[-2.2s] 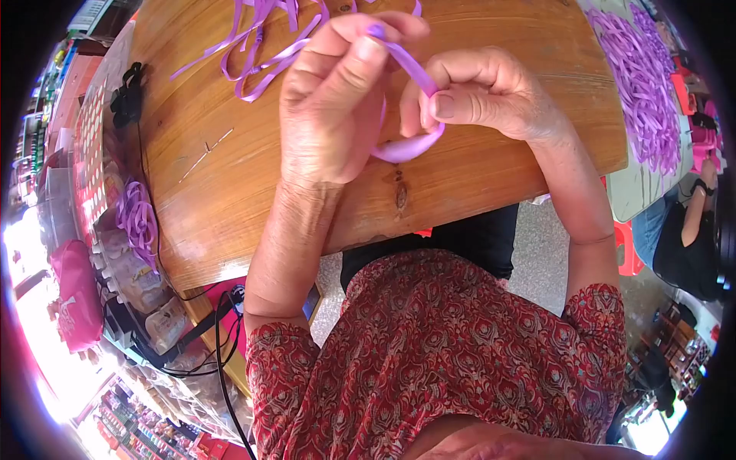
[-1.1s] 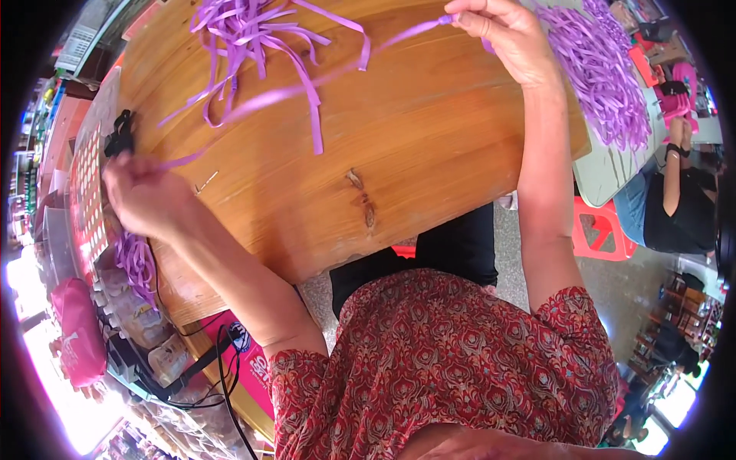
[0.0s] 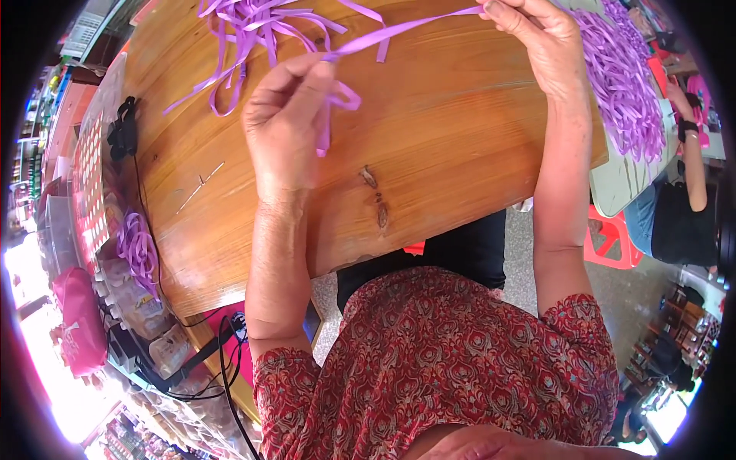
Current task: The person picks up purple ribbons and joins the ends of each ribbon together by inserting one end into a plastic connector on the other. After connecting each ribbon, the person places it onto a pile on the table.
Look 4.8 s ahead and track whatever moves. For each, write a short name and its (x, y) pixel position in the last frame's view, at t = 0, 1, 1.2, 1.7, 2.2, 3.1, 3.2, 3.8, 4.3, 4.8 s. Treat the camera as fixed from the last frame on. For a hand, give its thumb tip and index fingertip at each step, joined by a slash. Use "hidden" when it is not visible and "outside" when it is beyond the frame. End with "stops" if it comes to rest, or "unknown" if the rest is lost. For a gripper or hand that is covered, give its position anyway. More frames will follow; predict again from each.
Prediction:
purple ribbon with plastic connector: (362, 43) (384, 66) (379, 74) (389, 81) (374, 59) (293, 85) (287, 87) (375, 81) (378, 71) (375, 69)
left hand: (324, 69)/(328, 59) (358, 80)/(368, 82) (362, 79)/(369, 81) (367, 81)/(367, 70) (372, 81)/(368, 62) (371, 81)/(375, 81) (364, 84)/(366, 82) (375, 80)/(372, 78) (368, 80)/(370, 74) (361, 79)/(373, 74)
right hand: (490, 5)/outside (431, 61)/(417, 36) (408, 72)/(390, 58) (410, 84)/(391, 80) (394, 73)/(369, 46) (392, 73)/(385, 72) (400, 97)/(374, 68) (399, 80)/(396, 60) (398, 71)/(392, 74) (382, 59)/(371, 49)

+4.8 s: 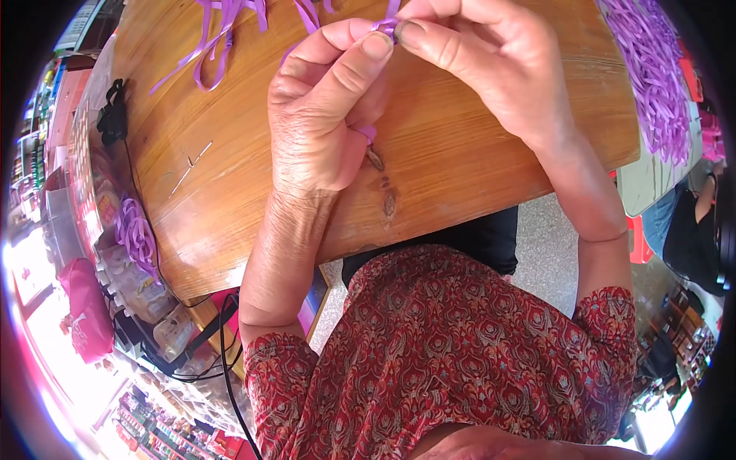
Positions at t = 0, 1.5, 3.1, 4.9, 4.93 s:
purple ribbon with plastic connector: (386, 26) (407, 40) (293, 51) (410, 58) (409, 56)
left hand: (368, 39)/(384, 33) (382, 56)/(398, 37) (235, 93)/outside (391, 65)/(398, 32) (374, 61)/(384, 37)
right hand: (396, 14)/outside (451, 60)/(451, 51) outside (453, 75)/(433, 38) (438, 69)/(419, 33)

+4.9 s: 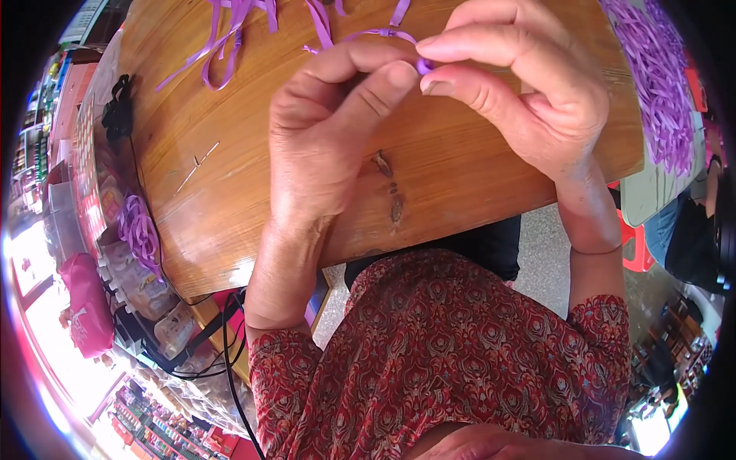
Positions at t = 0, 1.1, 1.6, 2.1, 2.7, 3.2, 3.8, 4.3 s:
purple ribbon with plastic connector: (424, 67) (316, 90) (311, 73) (417, 53) (365, 39) (359, 43) (439, 13) (405, 75)
left hand: (389, 70)/(399, 46) (230, 37)/(237, 32) (222, 33)/(234, 32) (314, 36)/(317, 40) (321, 31)/(322, 35) (280, 35)/(282, 46) (324, 35)/(328, 44) (365, 50)/(366, 39)
right hand: (452, 81)/(436, 45) (320, 43)/(318, 37) (403, 40)/(398, 30) outside outside (466, 42)/(454, 23) unknown

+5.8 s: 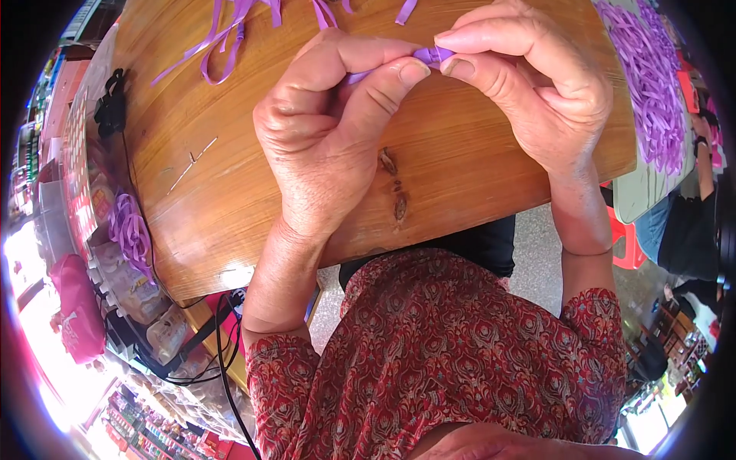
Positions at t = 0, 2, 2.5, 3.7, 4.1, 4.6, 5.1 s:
purple ribbon with plastic connector: (430, 55) (448, 64) (456, 87) (483, 108) (455, 84) (451, 59) (462, 67)
left hand: (404, 70)/(406, 53) (421, 60)/(433, 58) (436, 96)/(443, 71) (481, 138)/(482, 119) (450, 108)/(448, 84) (432, 81)/(437, 69) (429, 88)/(434, 72)
right hand: (466, 64)/(458, 32) (489, 80)/(477, 45) (469, 92)/(473, 70) (488, 124)/(493, 105) (489, 80)/(477, 55) (571, 68)/(573, 57) (567, 55)/(577, 34)

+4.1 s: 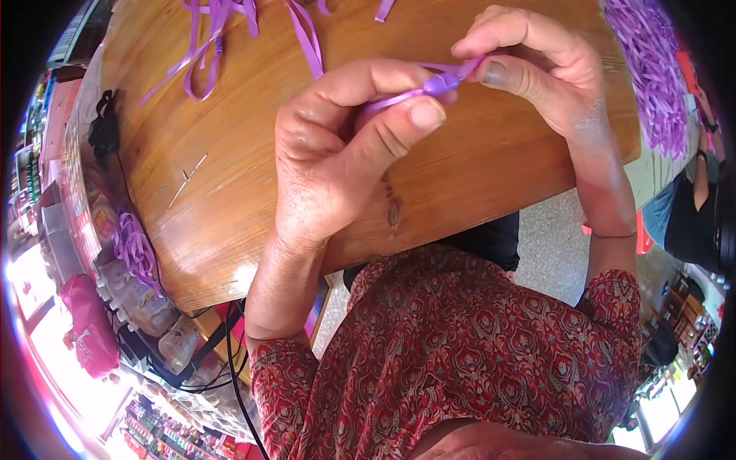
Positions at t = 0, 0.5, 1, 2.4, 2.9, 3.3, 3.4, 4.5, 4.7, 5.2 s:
purple ribbon with plastic connector: (440, 83) (434, 56) (445, 66) hidden hidden hidden hidden hidden hidden hidden
purple ribbon with plastic connector: (384, 9) (384, 9) (384, 9) (384, 9) outside outside outside hidden hidden outside
left hand: (434, 111)/(432, 84) (414, 82)/(419, 69) (413, 90)/(416, 72) (400, 75)/(402, 63) (399, 61)/(399, 54) (404, 60)/(403, 56) (402, 59)/(402, 55) outside (295, 36)/(298, 8) outside
right hand: (478, 75)/(464, 49) (569, 57)/(570, 45) (563, 45)/(573, 21) outside outside outside outside unknown

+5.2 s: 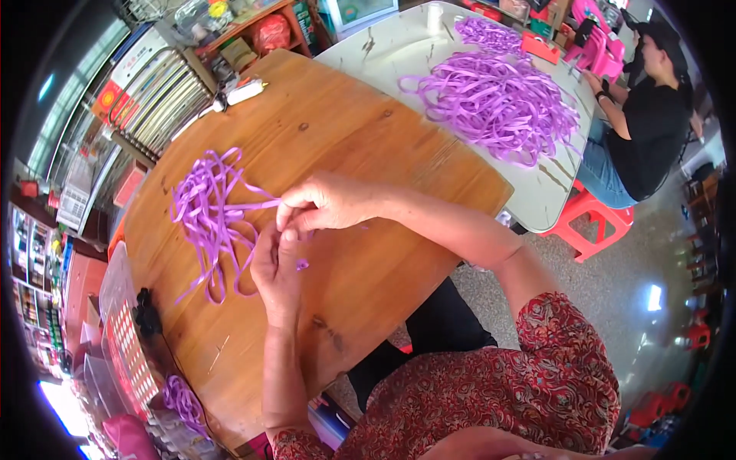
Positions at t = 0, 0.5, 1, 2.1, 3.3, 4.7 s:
purple ribbon with plastic connector: (262, 206) (283, 201) (280, 203) (293, 244) (276, 220) (283, 200)
left hand: (288, 230)/(288, 216) (260, 235)/(253, 223) (297, 231)/(299, 226) (292, 229)/(295, 226) (274, 237)/(274, 234) (276, 234)/(282, 235)
right hand: (294, 229)/(288, 227) (315, 204)/(316, 203) (303, 225)/(300, 220) (304, 219)/(295, 217) (284, 227)/(270, 223) (288, 235)/(288, 223)

